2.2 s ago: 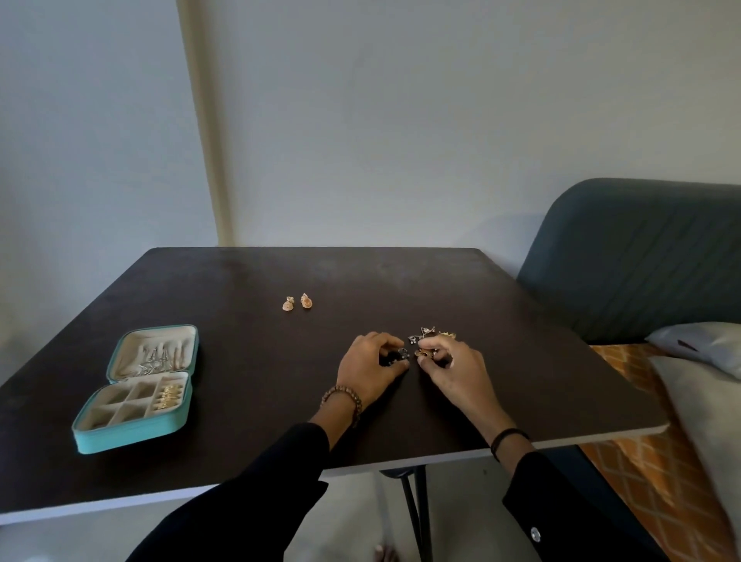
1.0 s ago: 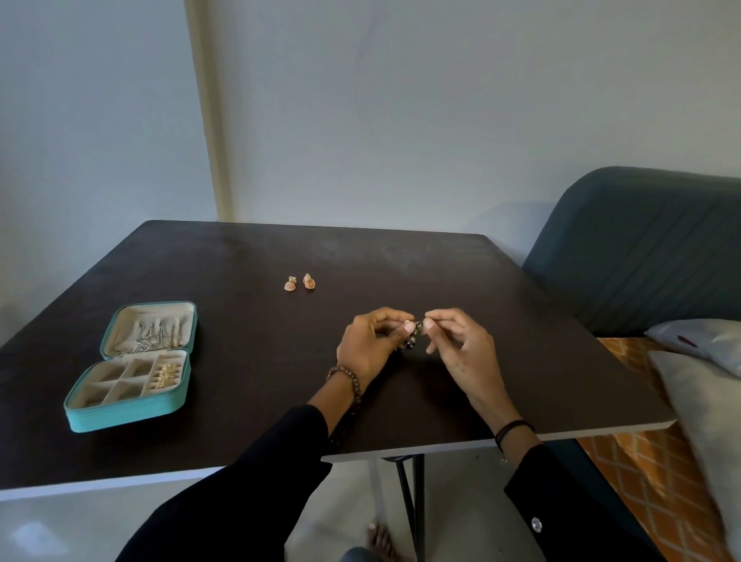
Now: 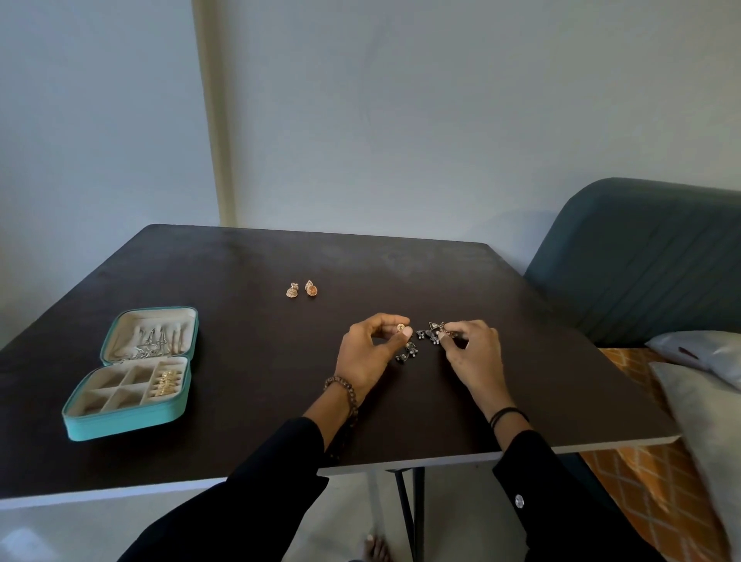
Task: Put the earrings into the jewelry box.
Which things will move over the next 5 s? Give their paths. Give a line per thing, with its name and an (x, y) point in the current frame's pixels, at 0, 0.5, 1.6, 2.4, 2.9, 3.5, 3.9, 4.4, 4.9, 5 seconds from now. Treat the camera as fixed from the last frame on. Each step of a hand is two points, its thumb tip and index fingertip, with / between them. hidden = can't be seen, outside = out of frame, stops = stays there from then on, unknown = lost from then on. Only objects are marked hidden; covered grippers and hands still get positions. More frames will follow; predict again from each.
green and gold earring: (402, 331) (402, 330) (401, 329) (391, 326) (352, 330) (305, 317) (302, 317) stops
green and gold earring: (442, 335) (450, 331) (437, 326) (424, 331) (374, 334) (320, 314) (318, 314) stops
left hand: (410, 329)/(408, 319) (408, 328)/(407, 320) (406, 328)/(406, 319) (401, 323)/(399, 311) (332, 308)/(360, 315) (307, 312)/(303, 308) (300, 301)/(298, 302) (328, 303)/(330, 303) (384, 339)/(394, 333) (390, 334)/(398, 327)
right hand: (442, 334)/(445, 328) (458, 318)/(459, 323) (444, 325)/(444, 319) (423, 327)/(424, 317) (403, 301)/(373, 316) (321, 312)/(316, 304) (312, 307)/(311, 303) (353, 315)/(351, 314) (430, 346)/(424, 342) (424, 340)/(419, 336)

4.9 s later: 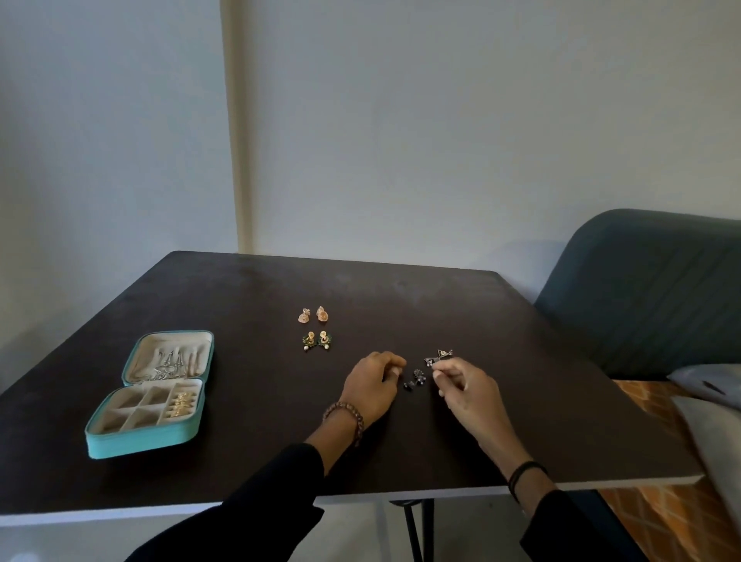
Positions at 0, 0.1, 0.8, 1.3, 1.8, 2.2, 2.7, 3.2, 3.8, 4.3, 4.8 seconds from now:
long silver dangling earring: (416, 379) (416, 379) (424, 365) (419, 366) (419, 367) (411, 360) (403, 351) (404, 355) (387, 364) (371, 393) (345, 393)
long silver dangling earring: (432, 362) (432, 362) (432, 362) (432, 362) (432, 362) (432, 362) (436, 361) (428, 361) (419, 385) (398, 406) (367, 403)
left hand: (393, 366)/(404, 360) (399, 361)/(407, 354) (415, 352)/(420, 342) (423, 366)/(423, 355) (419, 365)/(420, 351) (413, 352)/(414, 342) (410, 344)/(406, 342) (410, 345)/(407, 341) (393, 356)/(391, 356) (376, 382)/(370, 376) (349, 382)/(353, 373)
right hand: (439, 374)/(433, 370) (433, 368)/(429, 363) (436, 356)/(430, 353) (427, 361)/(421, 359) (435, 364)/(434, 358) (454, 350)/(449, 349) (439, 364)/(440, 351) (435, 354)/(434, 358) (429, 366)/(427, 376) (398, 367)/(388, 386) (367, 369)/(364, 368)

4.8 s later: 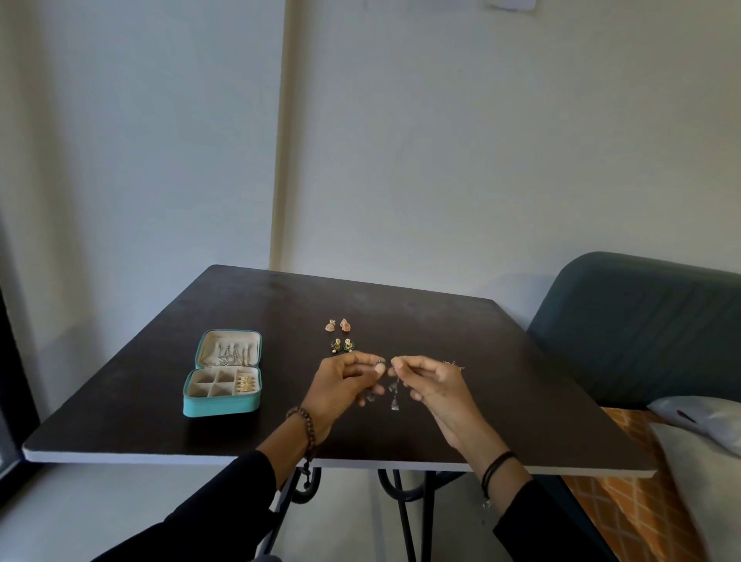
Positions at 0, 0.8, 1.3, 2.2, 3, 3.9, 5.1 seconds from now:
long silver dangling earring: (375, 381) (359, 380) (351, 380) (341, 387) hidden (341, 379) (341, 379)
long silver dangling earring: (394, 388) (372, 382) (365, 379) (351, 386) stops
left hand: (381, 370)/(383, 365) (356, 353)/(372, 356) (356, 371)/(360, 361) (347, 361)/(346, 362) (361, 352)/(365, 351) (447, 364)/(458, 351) (446, 352)/(442, 355)
right hand: (396, 361)/(391, 362) (399, 344)/(375, 363) (380, 352)/(366, 363) (356, 363)/(351, 363) (395, 366)/(389, 366) (459, 371)/(452, 367) (471, 366)/(470, 358)

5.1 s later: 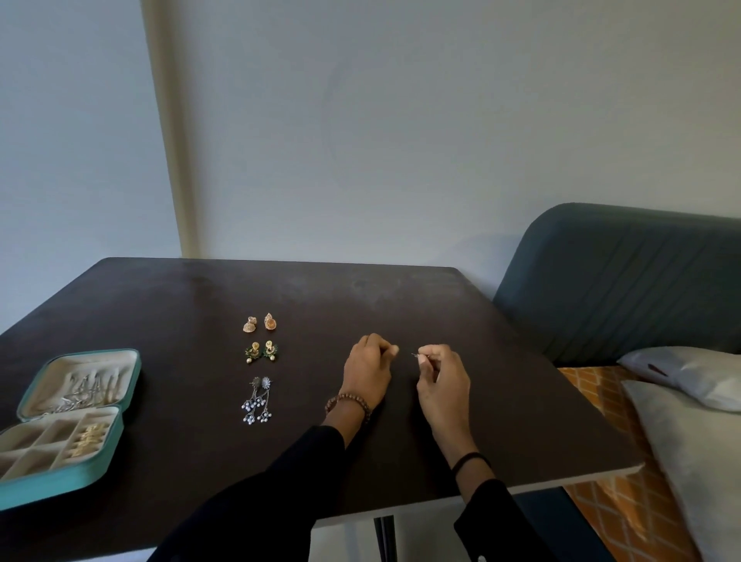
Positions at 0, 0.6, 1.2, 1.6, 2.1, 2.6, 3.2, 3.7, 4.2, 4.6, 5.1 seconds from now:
small silver earring: hidden (383, 384) (343, 426) (287, 420) (162, 405) (46, 390) (34, 422) (33, 436) (32, 451) stops
small silver earring: (417, 356) (402, 390) (364, 426) (312, 425) (188, 407) (69, 389) (48, 422) (44, 436) (40, 451) stops
left hand: (392, 345)/(389, 349) (373, 385)/(386, 376) (336, 418)/(355, 414) (243, 394)/(289, 401) (138, 405)/(140, 395) (31, 384)/(26, 382) (3, 415)/(17, 412) (45, 395)/(55, 396) (217, 379)/(228, 372) (261, 371)/(259, 362) (258, 380)/(261, 372)
right hand: (424, 359)/(422, 350) (401, 385)/(403, 375) (367, 426)/(369, 411) (347, 391)/(309, 408) (157, 421)/(158, 403) (40, 398)/(55, 387) (22, 430)/(30, 422) (58, 417)/(64, 409) (227, 381)/(229, 373) (271, 383)/(274, 366) (271, 380)/(266, 374)

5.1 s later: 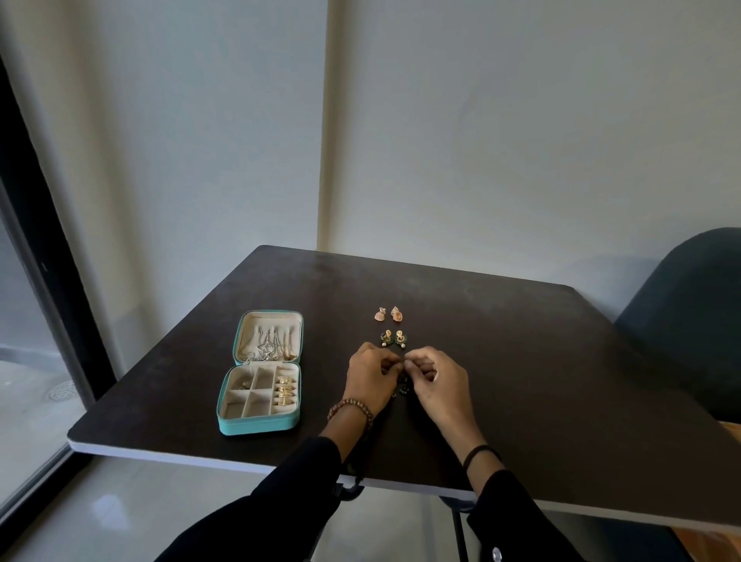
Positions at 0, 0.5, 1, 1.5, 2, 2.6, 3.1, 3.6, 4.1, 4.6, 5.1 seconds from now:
long silver dangling earring: (397, 387) (400, 381) (395, 399) (394, 393) (360, 393) (292, 366) (255, 362) (255, 380) (260, 379) stops
long silver dangling earring: (405, 386) (415, 378) (413, 401) (416, 392) (379, 396) (306, 367) (269, 361) (268, 378) (267, 380) stops
left hand: (396, 363)/(397, 357) (407, 360)/(406, 356) (400, 379)/(404, 375) (358, 339)/(404, 360) (365, 362)/(377, 354) (287, 338)/(295, 329) (253, 336)/(262, 330) (258, 364)/(262, 356) (255, 371)/(260, 359) (265, 355)/(273, 346) (374, 354)/(383, 348)
right hand: (408, 364)/(404, 359) (422, 357)/(420, 347) (415, 382)/(411, 375) (464, 351)/(416, 367) (396, 358)/(381, 363) (310, 350)/(311, 346) (273, 342)/(276, 339) (273, 363)/(272, 358) (272, 369)/(269, 363) (304, 364)/(299, 356) (392, 362)/(386, 356)

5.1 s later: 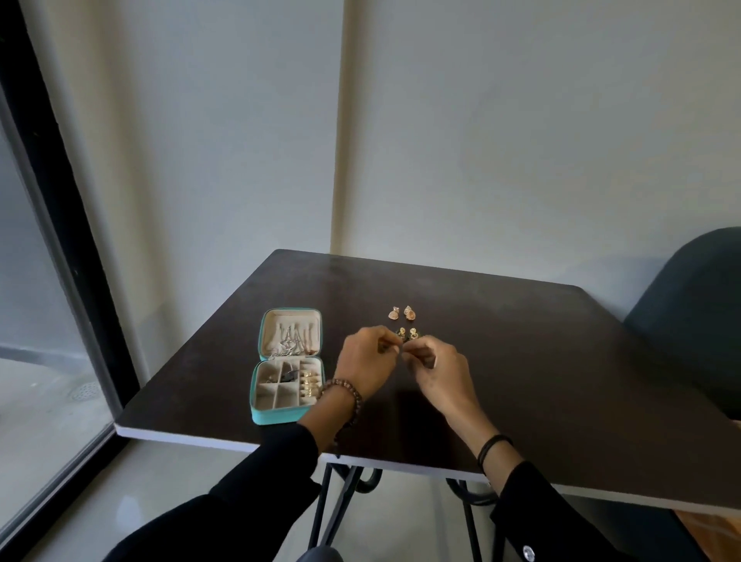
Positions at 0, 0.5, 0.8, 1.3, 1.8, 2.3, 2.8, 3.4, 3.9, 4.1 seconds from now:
green and gold earring: (401, 333) (404, 333) (406, 334) (409, 334) (415, 360) (413, 380) (400, 375) (265, 353) (251, 375) (257, 384)
green and gold earring: (413, 334) (414, 334) (413, 332) (420, 337) (430, 363) (434, 383) (414, 380) (290, 367) (260, 401) (262, 401)
left hand: (392, 347)/(400, 341) (401, 321)/(394, 318) (403, 328)/(401, 322) (407, 333)/(412, 325) (415, 355)/(419, 349) (390, 349)/(421, 367) (401, 376)/(400, 360) (261, 355)/(261, 339) (248, 372)/(249, 358) (256, 381)/(259, 367)
right hand: (409, 355)/(403, 349) (420, 327)/(424, 326) (413, 332)/(415, 329) (421, 341)/(417, 327) (434, 363)/(429, 352) (462, 371)/(432, 368) (413, 382)/(410, 366) (292, 368)/(291, 356) (266, 400)/(261, 387) (284, 390)/(278, 377)

